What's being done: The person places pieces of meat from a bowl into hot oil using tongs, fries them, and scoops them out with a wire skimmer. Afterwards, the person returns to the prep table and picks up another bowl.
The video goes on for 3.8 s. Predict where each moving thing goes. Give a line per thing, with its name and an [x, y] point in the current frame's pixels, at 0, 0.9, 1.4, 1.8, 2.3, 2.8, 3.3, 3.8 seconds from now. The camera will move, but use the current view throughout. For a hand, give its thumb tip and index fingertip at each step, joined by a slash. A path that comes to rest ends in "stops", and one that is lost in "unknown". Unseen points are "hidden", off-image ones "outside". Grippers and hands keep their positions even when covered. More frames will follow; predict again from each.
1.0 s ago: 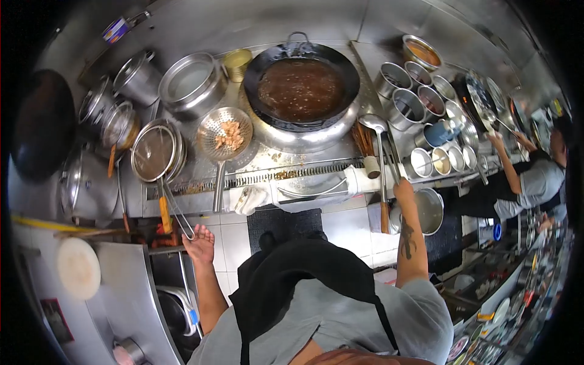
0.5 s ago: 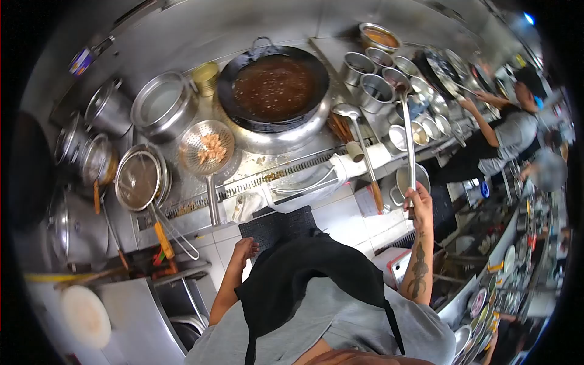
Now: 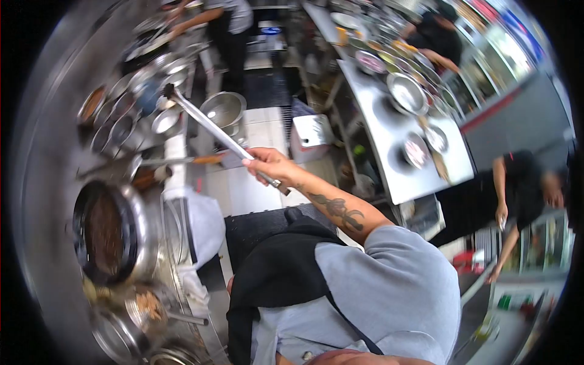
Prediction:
long metal tongs: [224, 138] [442, 164] [459, 187] [456, 221] [457, 227] [450, 178] [419, 150] [284, 138]
steel bowl of white floured meat: [436, 139] [436, 139] [436, 139] [436, 139] [449, 142] [394, 117] stops
left hand: [236, 273]/[236, 269] [373, 189]/[369, 185] [416, 184]/[413, 182] [439, 149]/[436, 152] [444, 146]/[444, 145] [387, 126]/[386, 123] [345, 166]/[337, 166] [219, 327]/[216, 329]
right hand: [246, 163]/[241, 161] [440, 189]/[441, 184] [453, 211]/[457, 209] [446, 243]/[448, 243] [444, 250]/[450, 249] [446, 209]/[451, 204] [422, 191]/[425, 182] [324, 179]/[321, 161]

